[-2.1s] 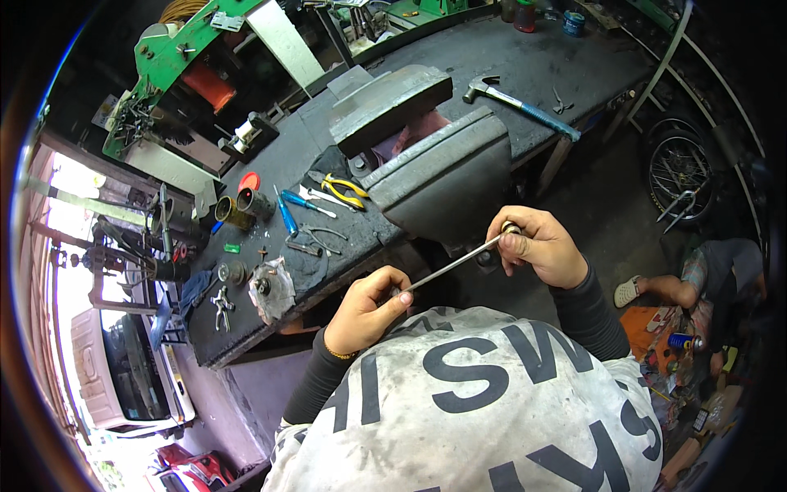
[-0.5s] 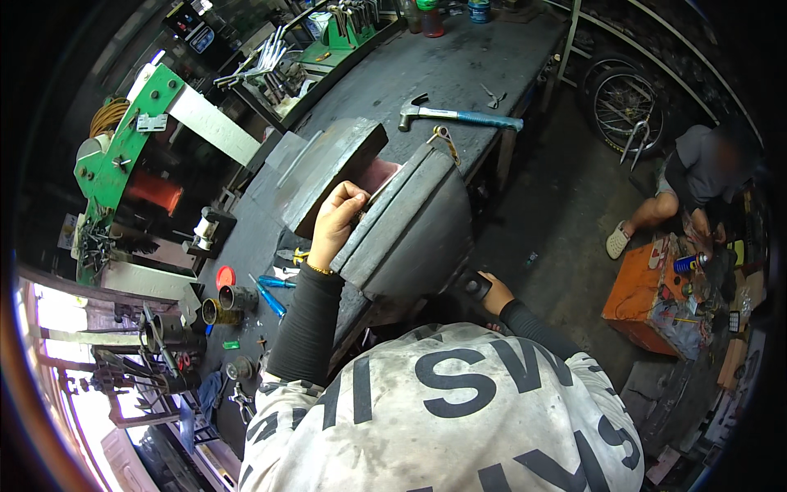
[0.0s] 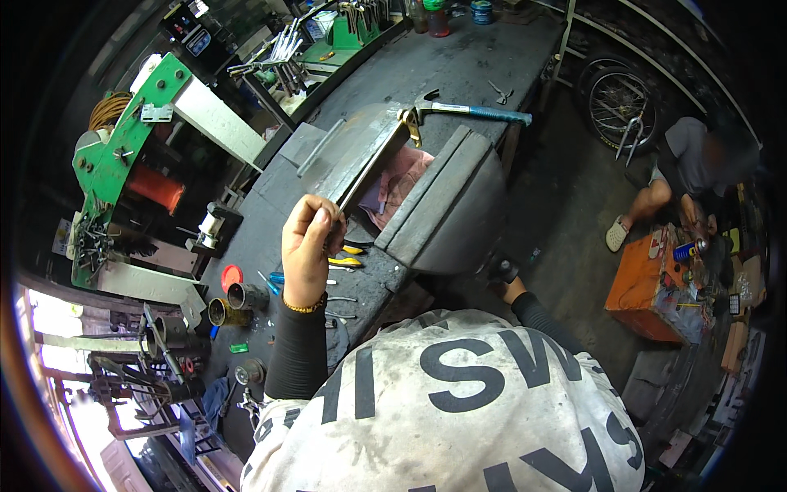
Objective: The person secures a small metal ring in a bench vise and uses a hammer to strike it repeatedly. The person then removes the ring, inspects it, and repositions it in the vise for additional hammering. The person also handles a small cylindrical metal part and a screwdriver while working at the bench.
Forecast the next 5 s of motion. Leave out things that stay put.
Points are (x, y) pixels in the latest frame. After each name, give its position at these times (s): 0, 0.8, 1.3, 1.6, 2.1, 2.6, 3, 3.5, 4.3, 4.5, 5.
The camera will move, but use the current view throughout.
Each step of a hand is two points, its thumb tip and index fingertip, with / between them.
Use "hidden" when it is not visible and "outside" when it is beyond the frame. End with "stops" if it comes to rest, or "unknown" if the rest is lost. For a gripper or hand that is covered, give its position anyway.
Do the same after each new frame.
metal rod with flat lever arm: (375, 161) (318, 214) (330, 217) (356, 250) (369, 247) (375, 249) (332, 232) (336, 172) (340, 163) stops
steel bench vise handle: (503, 272) (511, 266) (513, 267) stops
left hand: (322, 211)/(331, 217) (246, 246)/(271, 266) (285, 263)/(299, 258) (321, 294)/(337, 294) (349, 296)/(356, 298) (345, 286)/(344, 286) (281, 241)/(279, 240) (298, 158)/(297, 164) (311, 146)/(304, 152) stops

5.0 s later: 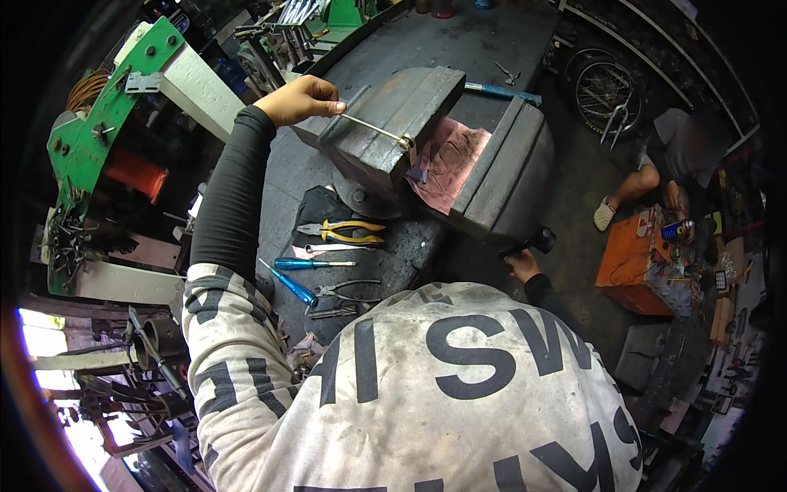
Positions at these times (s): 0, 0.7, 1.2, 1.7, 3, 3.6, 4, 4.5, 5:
metal rod with flat lever arm: (374, 128) (374, 120) (383, 229) (399, 214) outside outside outside outside (276, 487)
steel bench vise handle: (530, 245) (529, 246) (531, 245) (526, 241) (509, 229) (512, 230) (546, 177) (547, 175) (551, 163)
left hand: (346, 109)/(332, 115) (333, 119)/(321, 130) (379, 260)/(381, 260) (419, 247)/(420, 243) outside outside outside outside (319, 481)/(319, 476)
right hand: (506, 257)/(508, 247) (505, 257)/(509, 252) (507, 257)/(511, 253) (509, 259)/(508, 250) (526, 259)/(508, 245) (527, 264)/(501, 229) (548, 223)/(532, 172) (556, 210)/(545, 162) (548, 215)/(535, 166)

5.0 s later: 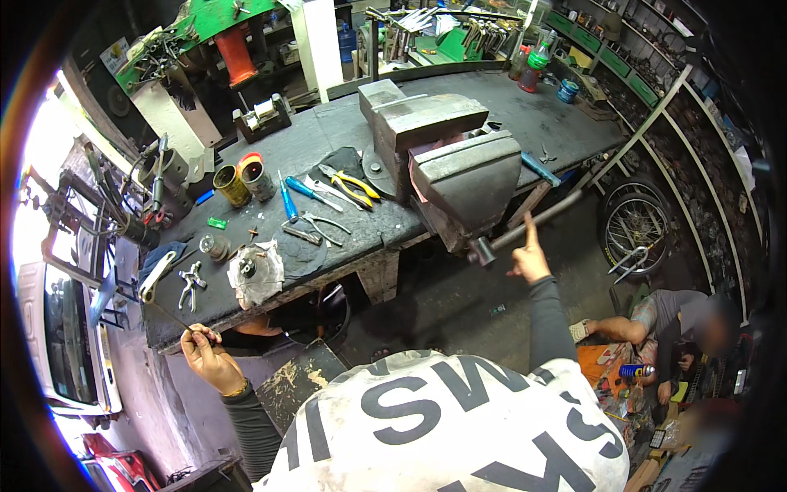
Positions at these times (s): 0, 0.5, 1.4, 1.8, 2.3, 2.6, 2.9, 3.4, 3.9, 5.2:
metal rod with flat lever arm: (160, 307) (177, 315) (176, 316) (177, 313) (178, 312) (182, 306) (183, 303) (198, 280) (526, 202) (487, 107)
steel bench vise handle: (532, 221) (536, 217) (536, 197) (485, 198) (521, 186) (433, 274) (521, 213) (397, 275) (520, 229) (419, 288)
left hand: (194, 333)/(197, 329) (208, 340)/(213, 337) (211, 344)/(215, 339) (211, 341)/(216, 337) (210, 340)/(214, 335) (212, 337)/(216, 332) (212, 332)/(216, 328) (243, 302)/(247, 302) (500, 240)/(500, 243) (384, 300)/(399, 285)
right hand: (509, 261)/(519, 219) (508, 258)/(517, 215) (497, 253)/(505, 206) (472, 276)/(469, 223) (486, 267)/(478, 220) (455, 289)/(449, 255) (506, 245)/(510, 210) (429, 304)/(414, 271) (592, 214)/(576, 174) (505, 97)/(504, 97)

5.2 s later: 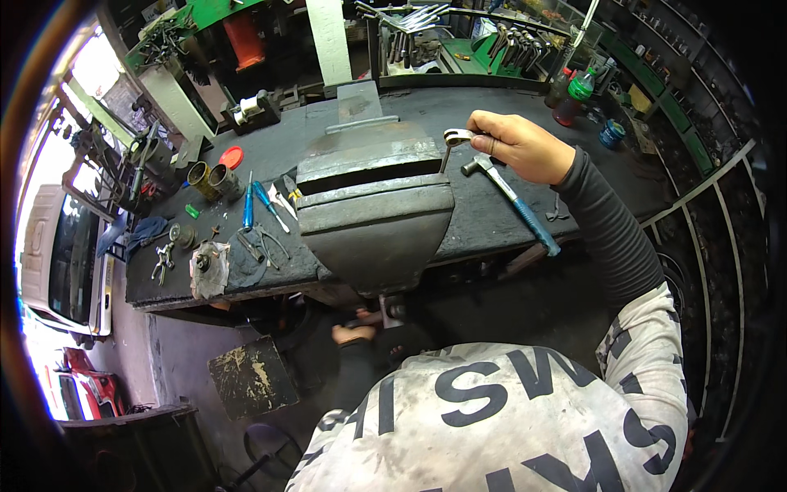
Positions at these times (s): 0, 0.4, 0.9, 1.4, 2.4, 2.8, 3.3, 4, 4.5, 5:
steel bench vise handle: (369, 320) (382, 307) (319, 311) (492, 292) (484, 289) (313, 307) (483, 281) (439, 296) (450, 294) (434, 298)
left hand: (333, 320)/(351, 310) (418, 317)/(353, 277) (291, 310)/(302, 297) (541, 344)/(561, 277) (548, 322)/(567, 260) (297, 310)/(311, 295) (494, 298)/(489, 204) (481, 312)/(486, 291) (338, 387)/(337, 386) (305, 402)/(304, 398)
right hand: (476, 142)/(480, 139) (472, 128)/(479, 127) (472, 129)/(477, 127) (469, 125)/(478, 124) (465, 134)/(472, 130) (467, 135)/(471, 130) (463, 134)/(468, 130) (468, 132)/(461, 121) (482, 294)/(482, 281) (465, 286)/(469, 294)

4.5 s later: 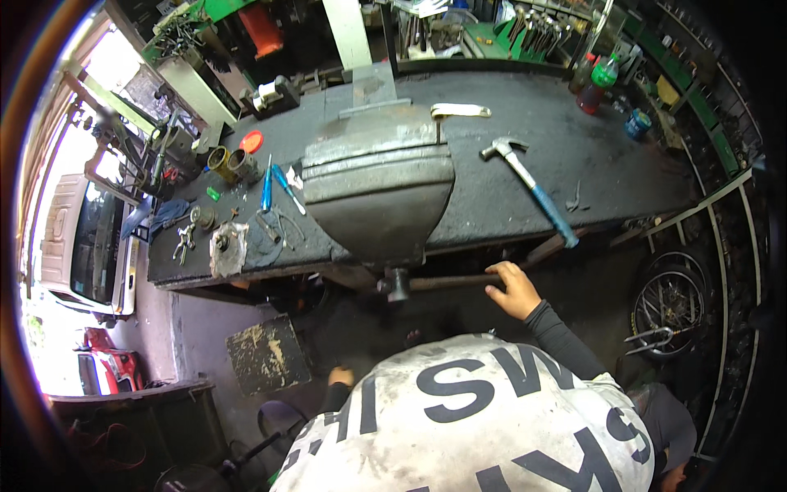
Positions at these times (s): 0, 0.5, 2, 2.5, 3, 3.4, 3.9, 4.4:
claw hammer with blue grip: (531, 186) (531, 186) (528, 183) (511, 196) (567, 207) (631, 166) (631, 180) (651, 199)
steel bench vise handle: (455, 282) (443, 283) (430, 286) stops
left hand: (355, 369)/(354, 368) (320, 383)/(319, 378) (357, 359)/(353, 357) (383, 364)/(376, 362) (347, 330)/(343, 328) (345, 317)/(342, 315) stops
right hand: (493, 282)/(494, 268) (480, 273)/(483, 281) (547, 225)/(553, 198) (504, 196)/(499, 200) (558, 227)/(565, 221) (606, 207)/(618, 183) (606, 227)/(619, 201) (622, 229)/(629, 218)

